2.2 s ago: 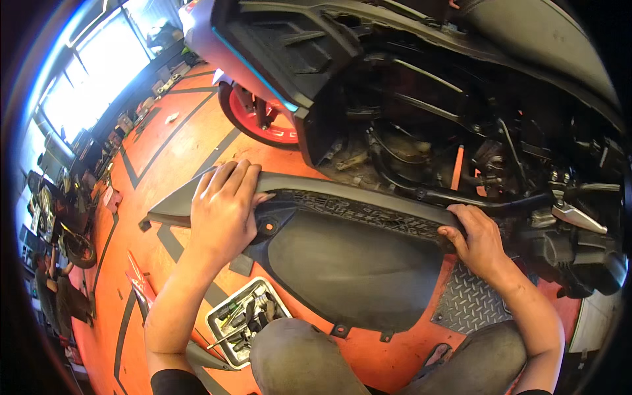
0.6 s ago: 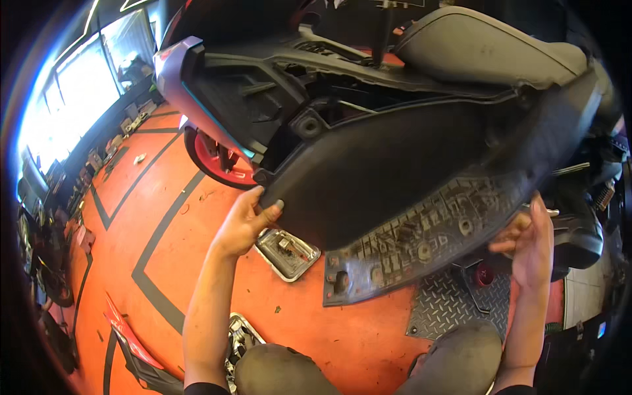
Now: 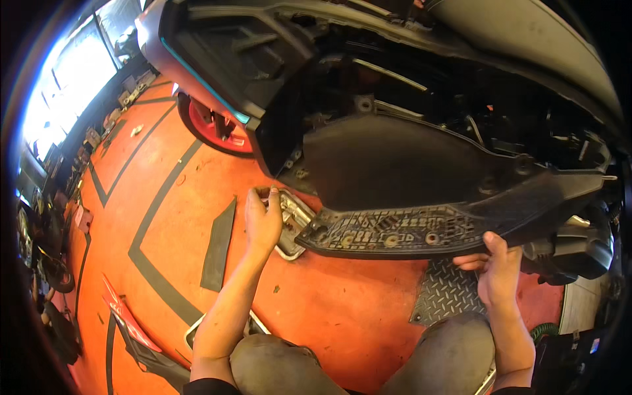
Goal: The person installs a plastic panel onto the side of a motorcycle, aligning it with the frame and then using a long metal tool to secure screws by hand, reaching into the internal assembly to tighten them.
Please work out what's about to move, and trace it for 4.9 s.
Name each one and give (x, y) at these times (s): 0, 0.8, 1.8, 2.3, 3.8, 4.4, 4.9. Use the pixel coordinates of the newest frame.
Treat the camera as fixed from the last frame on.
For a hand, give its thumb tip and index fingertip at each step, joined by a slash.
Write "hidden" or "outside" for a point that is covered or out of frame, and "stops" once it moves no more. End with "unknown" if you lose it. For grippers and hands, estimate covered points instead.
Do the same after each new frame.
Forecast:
black plastic footboard panel: (434, 197) (387, 175) (402, 189) (395, 178) (384, 173) (374, 173) (377, 170)
left hand: (277, 189)/(266, 191) (294, 185)/(289, 189) (278, 187)/(275, 190) (280, 187)/(281, 193) (282, 189)/(279, 194) (298, 189)/(298, 196) (299, 184)/(290, 177)
right hand: (491, 230)/(475, 235) (436, 223)/(430, 225) (508, 236)/(507, 226) (506, 224)/(511, 212) (499, 232)/(503, 221) (535, 232)/(533, 231) (529, 225)/(519, 218)

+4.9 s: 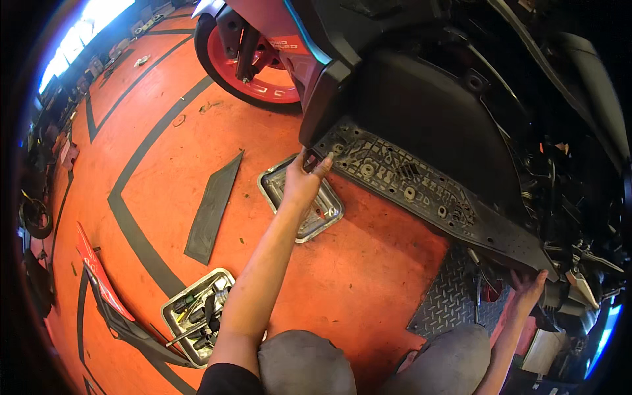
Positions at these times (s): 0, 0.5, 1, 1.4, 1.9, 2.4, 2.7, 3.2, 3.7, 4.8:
black plastic footboard panel: (430, 168) (427, 169) (448, 183) (472, 202) (474, 203) (514, 239) (506, 223) (497, 211) (499, 212) (464, 188)
left hand: (333, 157)/(320, 145) (346, 151)/(344, 149) (396, 182)/(392, 191) (385, 170)/(382, 185) (365, 157)/(356, 183) (468, 244)/(497, 202) (469, 236)/(491, 212) (425, 225)/(456, 194) (439, 223)/(460, 210) (373, 198)/(401, 153)
right hand: (547, 273)/(537, 261) (540, 272)/(530, 245) (508, 253)/(509, 243) (487, 251)/(501, 239) (488, 252)/(483, 236) (484, 251)/(480, 241) (482, 246)/(479, 237) (486, 240)/(483, 234) (489, 241)/(484, 235) (497, 258)/(512, 245)

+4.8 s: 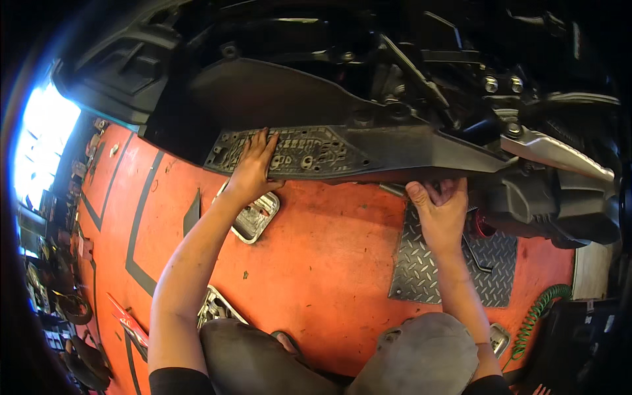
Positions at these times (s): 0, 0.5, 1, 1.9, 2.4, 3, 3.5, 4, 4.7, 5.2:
black plastic footboard panel: (321, 128) (309, 131) (309, 129) (314, 129) (320, 130) (314, 126) (294, 138) stops
metal tray full of tools: (217, 310) (217, 310) (217, 310) (217, 310) (217, 310) (217, 310) (217, 310) (212, 332) (207, 309) (207, 309)
left hand: (278, 181)/(276, 132) (273, 185)/(266, 142) (258, 181)/(259, 144) (263, 181)/(267, 141) (268, 184)/(273, 133) (273, 192)/(269, 136) (246, 187)/(231, 149) (200, 353)/(197, 360) (242, 311)/(247, 314) (299, 282)/(298, 279)
right hand: (411, 181)/(441, 157) (428, 176)/(455, 157) (449, 182)/(468, 164) (451, 181)/(466, 173) (437, 185)/(451, 174) (441, 205)/(455, 209) (294, 247)/(295, 235) (260, 326)/(266, 318) (417, 304)/(402, 306) (476, 365)/(478, 363)

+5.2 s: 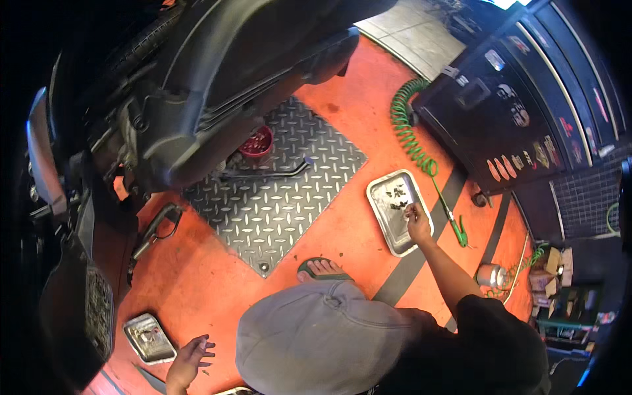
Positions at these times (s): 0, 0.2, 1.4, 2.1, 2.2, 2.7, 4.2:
metal tray with screws: (398, 211) (397, 210) (208, 330) (214, 318) stops
small metal bolt: hidden hidden (212, 313) (187, 314) (150, 328) (98, 285) (102, 288)
left hand: (203, 345)/(207, 340) (191, 351)/(197, 349) (243, 360)/(240, 360) (211, 361)/(205, 356) (168, 354)/(151, 347) (126, 295)/(91, 280) (125, 293)/(90, 279)
right hand: (408, 212)/(408, 209) (429, 201)/(437, 194) (218, 300)/(202, 294) (194, 312)/(187, 309) (157, 326)/(149, 318) (100, 278)/(98, 274) (104, 283)/(102, 277)

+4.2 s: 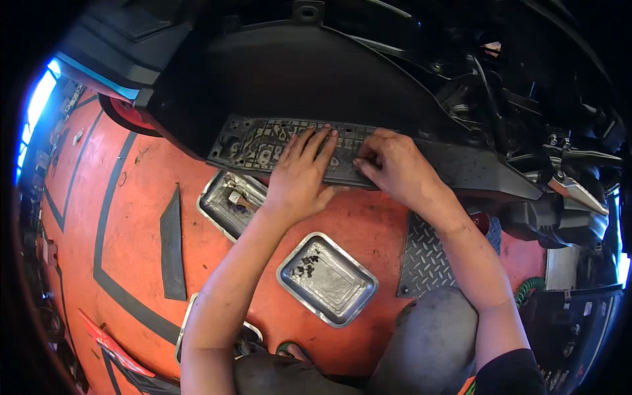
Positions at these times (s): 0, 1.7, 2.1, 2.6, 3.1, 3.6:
left hand: (335, 185)/(334, 132) (296, 184)/(295, 151) (304, 183)/(307, 145) (236, 183)/(228, 156) (249, 227)/(241, 210) (300, 275)/(298, 269)
right hand: (363, 163)/(364, 157) (358, 163)/(363, 152) (359, 157)/(366, 150) (362, 144)/(368, 143) (360, 145)/(365, 138) (358, 150)/(360, 142)

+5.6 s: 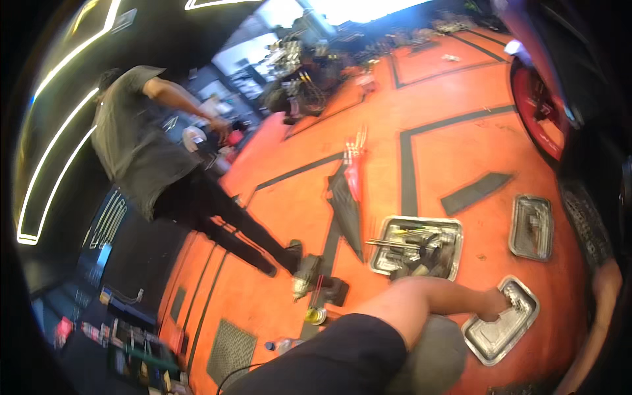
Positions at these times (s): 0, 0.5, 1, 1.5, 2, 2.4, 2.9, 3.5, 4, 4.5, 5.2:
small metal bolt: hidden hidden hidden hidden hidden (517, 308) (555, 250) (566, 208) (566, 208) (568, 205) (587, 240)
left hand: (485, 323)/(495, 310) (484, 295)/(491, 287) (494, 303)/(498, 301) (502, 305)/(499, 306) (482, 325)/(491, 322) (515, 307)/(515, 305) (554, 239)/(550, 256) (545, 206)/(542, 214) (547, 208)/(545, 220) (544, 212)/(541, 222) (546, 214)/(539, 181)
right hand: (598, 266)/(601, 268) (587, 260)/(590, 265) (585, 259)/(589, 266) (584, 260)/(587, 266) (586, 263)/(586, 265) (583, 263)/(589, 262) (566, 250)/(571, 244) (567, 212)/(569, 208) (567, 211)/(568, 208) (569, 209)/(571, 209) (587, 247)/(590, 242)

